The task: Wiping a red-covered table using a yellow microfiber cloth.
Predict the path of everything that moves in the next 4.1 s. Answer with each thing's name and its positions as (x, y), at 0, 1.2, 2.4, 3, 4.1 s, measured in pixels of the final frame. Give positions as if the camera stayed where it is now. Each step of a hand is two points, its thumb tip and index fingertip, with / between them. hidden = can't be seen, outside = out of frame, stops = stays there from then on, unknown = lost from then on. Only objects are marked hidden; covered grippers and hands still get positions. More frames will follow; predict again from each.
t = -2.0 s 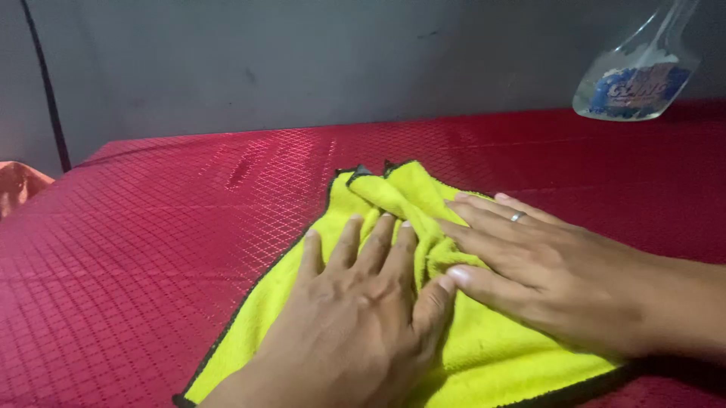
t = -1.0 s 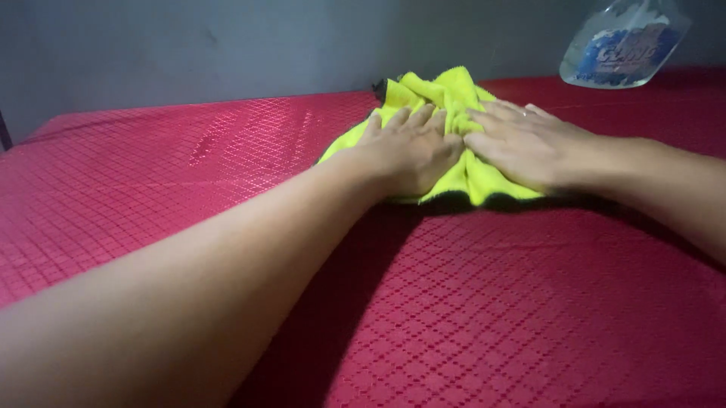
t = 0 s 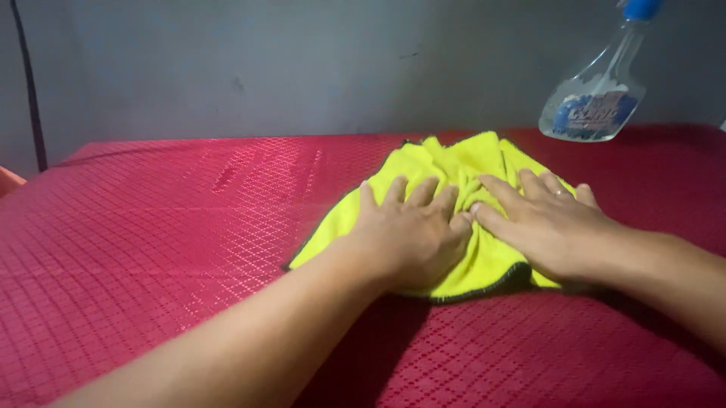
yellow microfiber cloth: (467, 213) (427, 183) (377, 244) (351, 184) (350, 246)
left hand: (466, 231)/(452, 198) (435, 198)/(423, 176) (376, 286)/(406, 249) (349, 201)/(343, 176) (361, 294)/(352, 236)
right hand: (480, 218)/(488, 176) (441, 184)/(444, 153) (414, 255)/(396, 202) (368, 189)/(362, 152) (382, 255)/(367, 207)

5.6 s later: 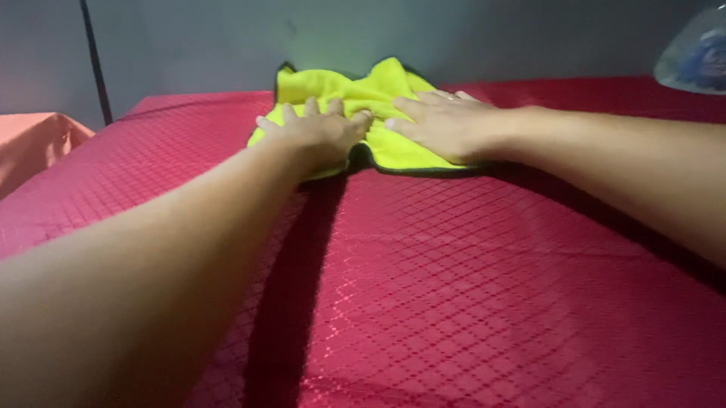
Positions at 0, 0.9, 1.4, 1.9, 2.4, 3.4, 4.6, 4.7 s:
yellow microfiber cloth: (372, 122) (440, 178) (348, 176) (333, 139) (370, 112) (432, 194) (372, 135) (391, 132)
left hand: (365, 115)/(340, 98) (436, 201)/(429, 177) (344, 195)/(341, 175) (330, 144)/(326, 136) (368, 124)/(368, 108) (422, 227)/(422, 187) (374, 140)/(341, 116) (387, 137)/(351, 113)
right hand: (393, 125)/(398, 99) (477, 204)/(451, 174) (373, 184)/(364, 152) (351, 146)/(350, 128) (392, 119)/(402, 100) (455, 200)/(453, 156) (395, 141)/(409, 116) (409, 137)/(422, 111)

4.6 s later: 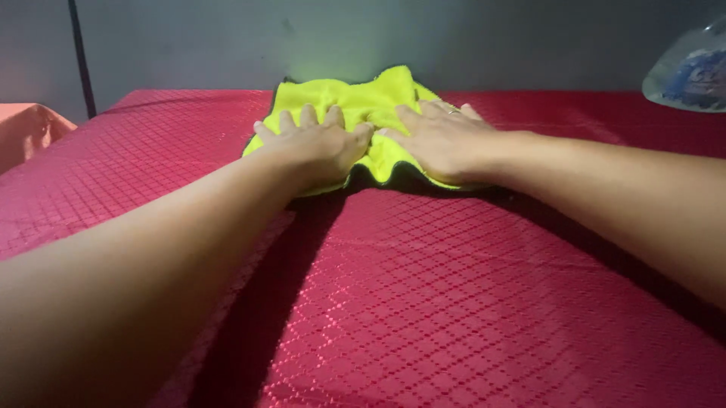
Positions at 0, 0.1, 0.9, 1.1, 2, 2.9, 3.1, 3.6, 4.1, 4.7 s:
yellow microfiber cloth: (365, 127) (385, 124) (507, 114) (534, 122) (540, 200) (525, 132) (564, 132) (621, 183) (565, 167) (417, 152)
left hand: (368, 131)/(334, 107) (381, 128)/(345, 104) (509, 121)/(472, 92) (543, 128)/(505, 98) (534, 206)/(513, 160) (531, 137)/(502, 108) (579, 131)/(541, 102) (631, 194)/(600, 145) (560, 187)/(556, 149) (410, 177)/(415, 154)
right hand: (389, 133)/(403, 109) (403, 129)/(417, 104) (599, 138)/(522, 113) (624, 168)/(553, 120) (585, 227)/(561, 182) (625, 157)/(543, 130) (670, 155)/(584, 130) (670, 207)/(639, 182) (613, 197)/(575, 165) (430, 156)/(435, 129)

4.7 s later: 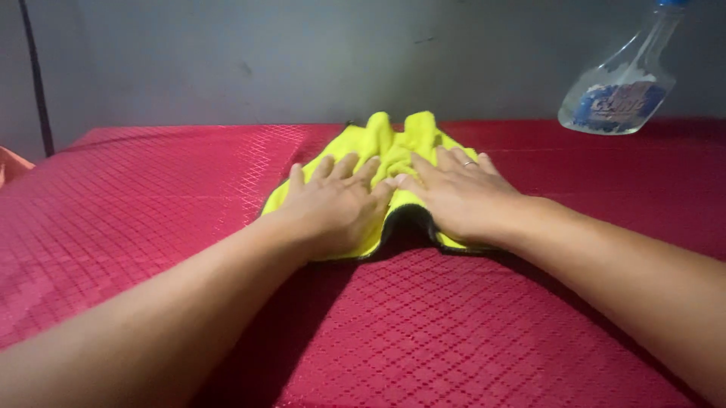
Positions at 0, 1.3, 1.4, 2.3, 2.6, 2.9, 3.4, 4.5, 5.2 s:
yellow microfiber cloth: (391, 179) (457, 147) (448, 140) (309, 176) (312, 213) (364, 223) (380, 167) (273, 212) (334, 237)
left hand: (384, 205)/(389, 181) (449, 173)/(458, 147) (435, 169)/(445, 138) (302, 192)/(278, 167) (310, 238)/(300, 200) (350, 243)/(347, 220) (378, 184)/(369, 167) (273, 218)/(232, 185) (338, 260)/(335, 221)
right hand: (403, 184)/(409, 156) (476, 155)/(486, 121) (460, 146)/(472, 116) (325, 191)/(328, 151) (337, 226)/(334, 181) (386, 228)/(395, 182) (396, 168)/(420, 140) (294, 220)/(286, 176) (371, 248)/(354, 199)

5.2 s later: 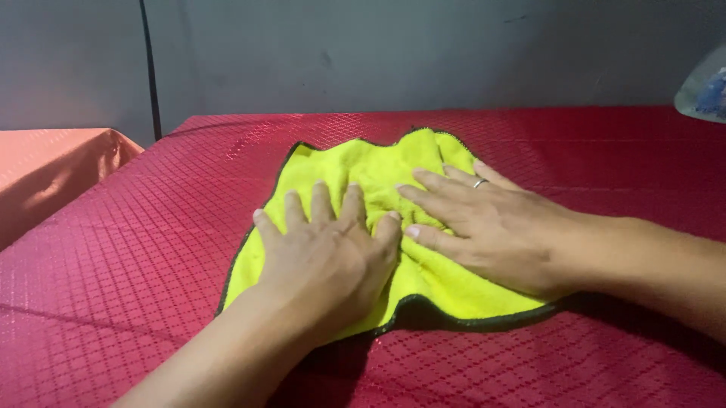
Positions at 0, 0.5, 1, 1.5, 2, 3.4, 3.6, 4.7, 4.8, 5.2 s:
yellow microfiber cloth: (386, 224) (428, 168) (504, 172) (508, 233) (416, 232) (521, 194) (523, 205) (542, 183) (539, 168) (508, 132)
left hand: (391, 248)/(387, 209) (426, 178)/(392, 143) (496, 174)/(478, 144) (496, 234)/(478, 185) (405, 237)/(391, 193) (511, 190)/(489, 149) (515, 214)/(496, 164) (560, 211)/(538, 151) (546, 190)/(557, 149) (503, 160)/(495, 116)
right hand: (424, 237)/(405, 186) (452, 177)/(452, 137) (519, 184)/(538, 139) (546, 242)/(535, 179) (439, 233)/(433, 180) (534, 196)/(546, 148) (542, 213)/(552, 160) (579, 199)/(551, 150) (573, 179)/(551, 142) (525, 139)/(531, 101)

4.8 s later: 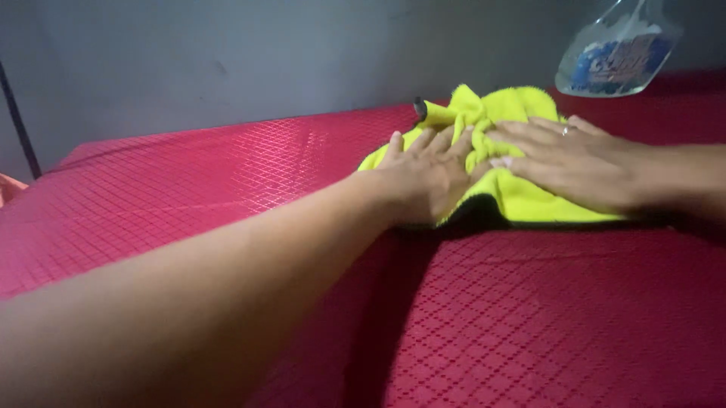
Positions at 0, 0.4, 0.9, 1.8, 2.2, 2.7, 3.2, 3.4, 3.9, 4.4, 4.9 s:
yellow microfiber cloth: (482, 156) (454, 127) (405, 142) (466, 231) (500, 205) (453, 115) (401, 124) (410, 154) (426, 218) (428, 183) (410, 105)
left hand: (489, 172)/(495, 139) (453, 150)/(442, 113) (390, 175)/(400, 138) (475, 293)/(440, 186) (526, 234)/(482, 167) (457, 143)/(453, 110) (408, 130)/(383, 109) (411, 173)/(417, 142) (442, 222)/(401, 172) (419, 199)/(400, 155) (413, 113)/(387, 82)
right hand: (509, 163)/(490, 135) (469, 132)/(471, 100) (424, 151)/(416, 122) (510, 267)/(488, 193) (538, 226)/(520, 170) (469, 122)/(474, 98) (422, 139)/(414, 110) (429, 168)/(426, 135) (463, 243)/(442, 181) (464, 196)/(448, 152) (439, 121)/(423, 103)

